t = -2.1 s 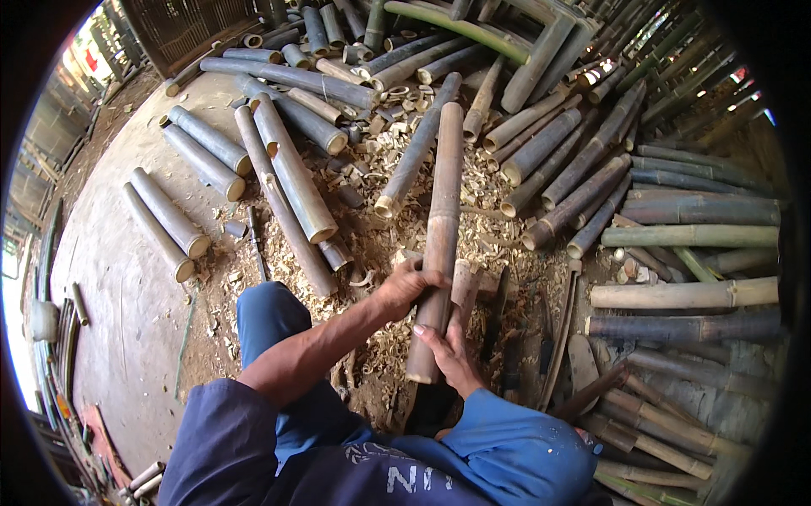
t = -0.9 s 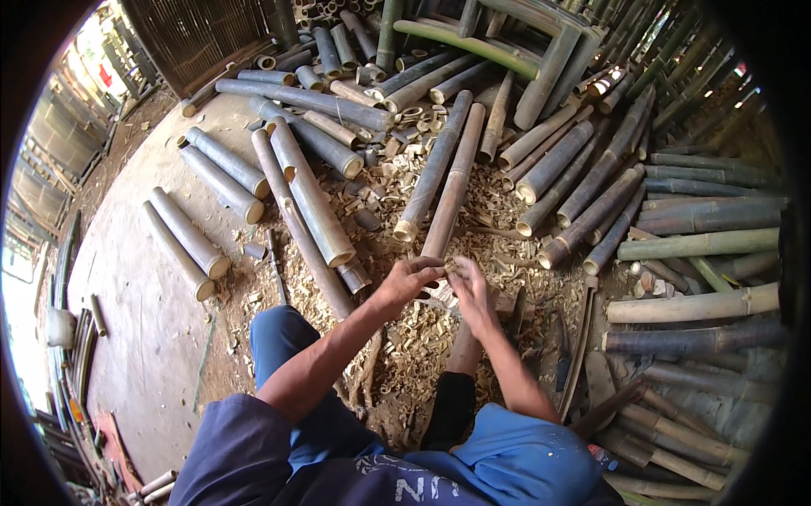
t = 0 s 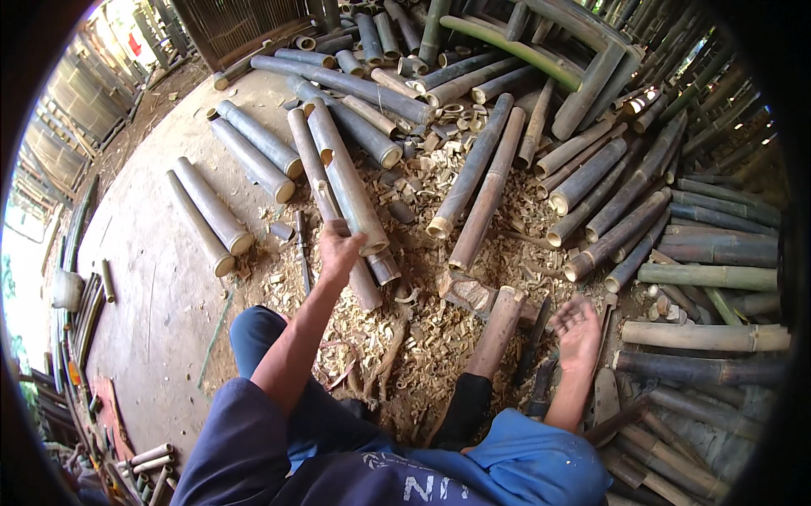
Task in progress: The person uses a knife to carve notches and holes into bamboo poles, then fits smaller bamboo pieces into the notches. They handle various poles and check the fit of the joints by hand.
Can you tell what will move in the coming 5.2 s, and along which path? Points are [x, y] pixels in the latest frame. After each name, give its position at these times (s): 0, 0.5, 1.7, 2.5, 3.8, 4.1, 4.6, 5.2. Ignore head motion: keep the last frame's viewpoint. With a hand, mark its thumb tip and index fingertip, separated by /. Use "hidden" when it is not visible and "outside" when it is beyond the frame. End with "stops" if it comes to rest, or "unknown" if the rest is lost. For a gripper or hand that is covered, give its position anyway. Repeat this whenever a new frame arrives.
tan bamboo pole: [324, 202] [322, 208] [440, 225] [472, 265] [509, 260] [490, 267] [481, 254] [442, 249]
left hand: [359, 239]/[343, 229] [360, 259]/[347, 260] [453, 277]/[452, 243] [466, 277]/[465, 261] [474, 310]/[472, 279] [468, 316]/[448, 285] [469, 279]/[466, 261] [422, 219]/[453, 225]
right hand: [586, 303]/[572, 296] [544, 323]/[534, 318] [437, 366]/[443, 334] [425, 389]/[430, 347] [525, 328]/[527, 323] [519, 353]/[529, 346] stops

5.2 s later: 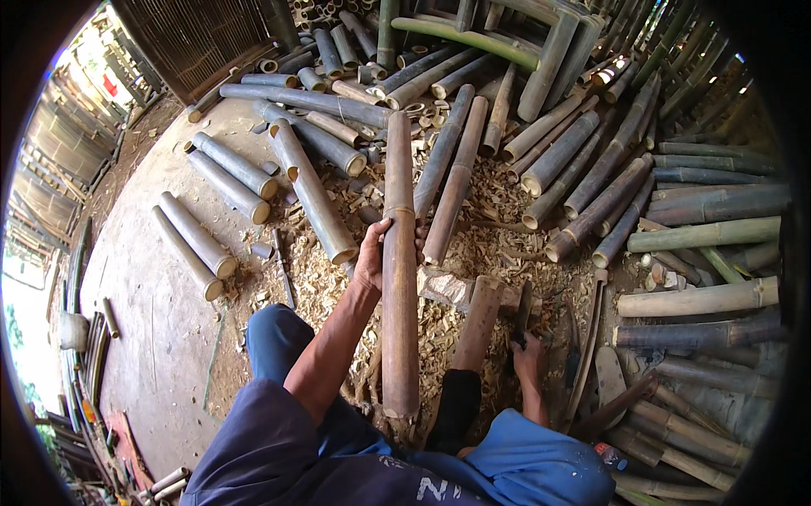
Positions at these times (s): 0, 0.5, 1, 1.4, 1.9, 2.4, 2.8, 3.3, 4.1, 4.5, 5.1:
brown-grey bamboo pole: [459, 180] [459, 180] [459, 180] [459, 180] [459, 180] [459, 180] [459, 180] [459, 180] [459, 180] [465, 162] [464, 138]
tan bamboo pole: [399, 247] [395, 223] [427, 201] [612, 341] [586, 335] [585, 318] [596, 308] [503, 201] [484, 196] stops
blue-grey bamboo pole: [441, 154] [441, 154] [441, 154] [441, 154] [441, 154] [441, 154] [441, 154] [441, 154] [455, 141] [435, 142] [435, 142]
carving knife: [522, 319] [516, 321] [536, 349] [538, 305] [532, 285] [528, 352] [533, 351] [543, 359] [525, 352] [524, 351] [524, 358]
left hand: [386, 221]/[421, 222] [393, 227]/[403, 211] [458, 228]/[428, 187] [608, 359]/[628, 302] [620, 347]/[630, 311] [621, 323]/[627, 290] [616, 309]/[624, 268] [505, 259]/[483, 242] [435, 214]/[421, 215] [436, 225]/[418, 208] [442, 241]/[444, 224]
right hand: [515, 343]/[521, 334] [511, 341]/[521, 332] [544, 337]/[533, 334] [521, 354]/[523, 348] [507, 346]/[511, 334] [529, 349]/[530, 341] [550, 349]/[553, 343] [540, 378]/[534, 391] [521, 376]/[515, 386] [519, 375]/[515, 385] [513, 384]/[510, 391]

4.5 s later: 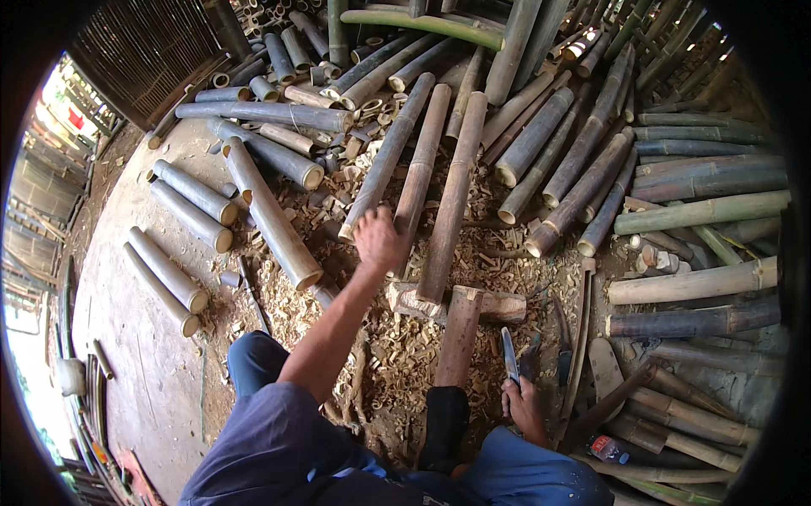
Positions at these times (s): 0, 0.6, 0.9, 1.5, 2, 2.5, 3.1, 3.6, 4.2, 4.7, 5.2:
brown-grey bamboo pole: [422, 171] [407, 153] [319, 208] [245, 236] [337, 189] [383, 197] stops
blue-grey bamboo pole: [389, 154] [389, 154] [389, 154] [389, 154] [389, 154] [385, 144] [245, 245] [213, 274] [216, 265] [166, 267] [274, 239]
carving knife: [511, 363] [511, 369] [502, 361] [505, 365] [498, 363] [500, 371] [482, 356] [484, 360] [478, 360] [484, 359] [497, 367]
left hand: [407, 231]/[385, 215] [408, 260]/[411, 235] [368, 253]/[349, 240] [272, 247]/[256, 252] [363, 239]/[345, 217] [373, 222]/[356, 208] [346, 285]/[331, 266] [296, 288]/[300, 285] [298, 277]/[296, 274] [279, 274]/[302, 252] [370, 233]/[351, 228]
right hand: [509, 382]/[506, 391] [503, 390]/[501, 397] [496, 383]/[494, 388] [496, 387]/[496, 390] [490, 387]/[490, 391] [490, 394]/[490, 398] [478, 381]/[479, 384] [477, 381]/[474, 384] [473, 382]/[469, 386] [479, 382]/[475, 384] [494, 381]/[491, 369]

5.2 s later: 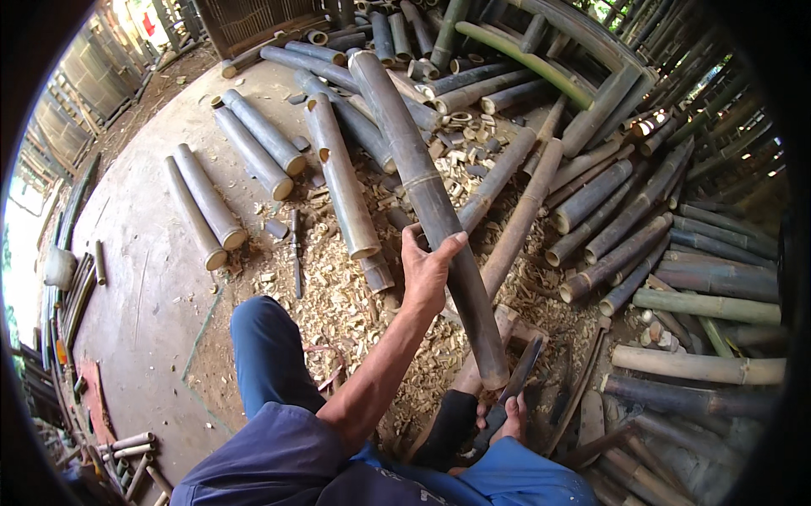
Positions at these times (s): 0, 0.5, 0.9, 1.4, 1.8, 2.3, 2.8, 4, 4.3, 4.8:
blue-grey bamboo pole: [431, 202] [452, 223] [436, 233] [443, 247] [473, 270] [487, 304] [490, 306] [460, 236] [460, 255] [494, 259]
carving knife: [514, 386] [538, 390] [537, 389] [535, 390] hidden hidden hidden [535, 360] [536, 349] [536, 349]
left hand: [460, 231]/[435, 221] [462, 242]/[458, 235] [444, 246]/[450, 246] [455, 262]/[451, 259] [458, 255]/[439, 232] [424, 216]/[389, 161] [390, 217]/[393, 204] [450, 183]/[459, 202] [443, 195]/[467, 220] [501, 296]/[485, 279]
right hand: [511, 397]/[506, 388] [516, 403]/[517, 387] [511, 407]/[514, 390] [526, 405]/[511, 401] [572, 411]/[548, 409] [581, 422]/[559, 423] [575, 424]/[554, 423] [506, 375]/[520, 363] [508, 366]/[524, 355] [446, 390]/[479, 368]

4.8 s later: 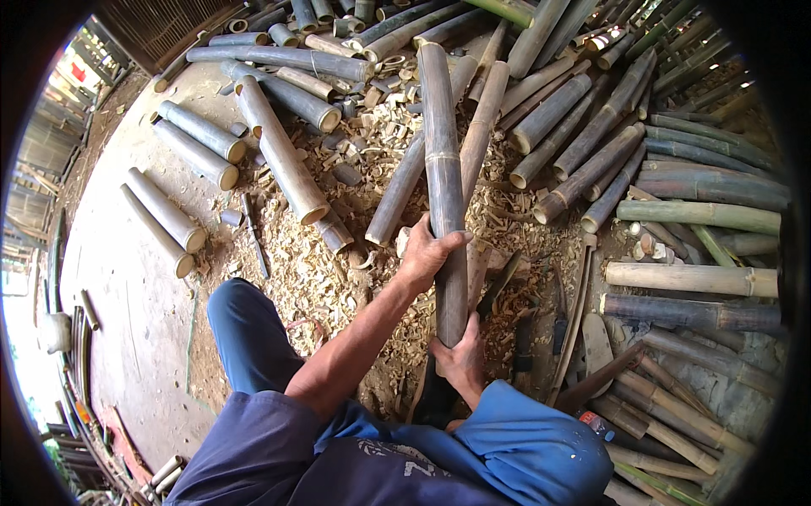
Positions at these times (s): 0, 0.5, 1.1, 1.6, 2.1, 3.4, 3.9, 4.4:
brown-grey bamboo pole: [411, 167] [411, 167] [431, 128] [414, 98] [310, 116] [431, 136] stops
tan bamboo pole: [478, 142] [478, 142] [478, 142] [478, 142] [478, 142] [263, 141] [282, 176] [282, 176]
blue-grey bamboo pole: [445, 190] [443, 206] [490, 226] [534, 243] [531, 246] [512, 233] [471, 218] [477, 208]
left hand: [466, 228]/[449, 215] [455, 226]/[455, 223] [412, 220]/[387, 197] [428, 206]/[405, 186] [352, 201]/[329, 188] [307, 212]/[281, 206] [381, 216]/[358, 202] [457, 282]/[441, 231]
right hand: [431, 340]/[463, 310] [455, 361]/[457, 332] [476, 367]/[496, 343] [492, 362]/[508, 346] [494, 357]/[509, 346] [489, 376]/[488, 359] [469, 368]/[469, 341] [516, 271]/[511, 264]

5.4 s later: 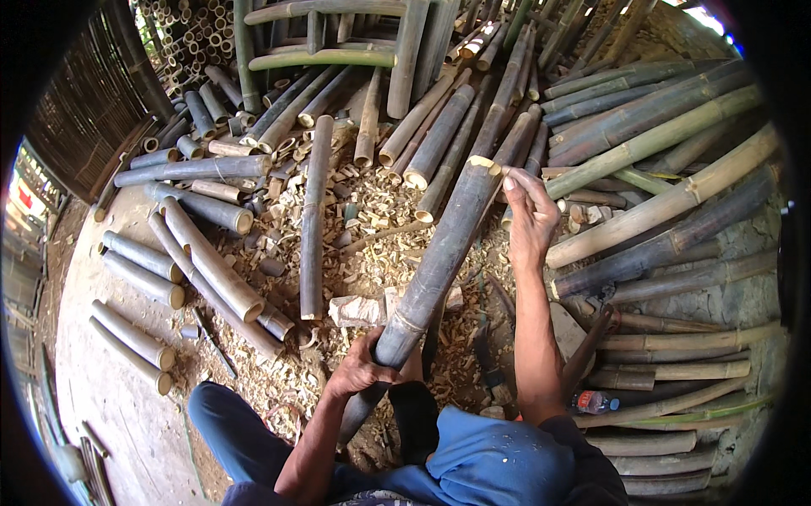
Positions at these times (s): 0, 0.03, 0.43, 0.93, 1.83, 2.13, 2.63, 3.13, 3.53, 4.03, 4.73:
blue-grey bamboo pole: [427, 285] [428, 284] [403, 294] [336, 287] [326, 292] [348, 259] [518, 342] [502, 322] [492, 311] [494, 285] [353, 209]
carving knife: [432, 342] [432, 342] [432, 342] [442, 318] [464, 356] [461, 341] [465, 290] [449, 293] [452, 292] [453, 296] [518, 316]
left hand: [401, 379]/[401, 337] [402, 379]/[402, 337] [382, 344]/[391, 334] [347, 292]/[336, 274] [346, 311]/[335, 295] [376, 280]/[345, 242] [562, 351]/[566, 307] [523, 332]/[519, 287] [518, 316]/[515, 278] [501, 302]/[495, 255] [375, 274]/[355, 258]
right hand: [513, 180]/[508, 169] [514, 182]/[507, 174] [399, 374]/[400, 374] [435, 331]/[448, 323] [465, 336]/[455, 339] [449, 351]/[446, 347] [438, 352]/[450, 317] [451, 347]/[452, 319] [460, 347]/[458, 327] [475, 347]/[472, 336] [517, 330]/[515, 340]

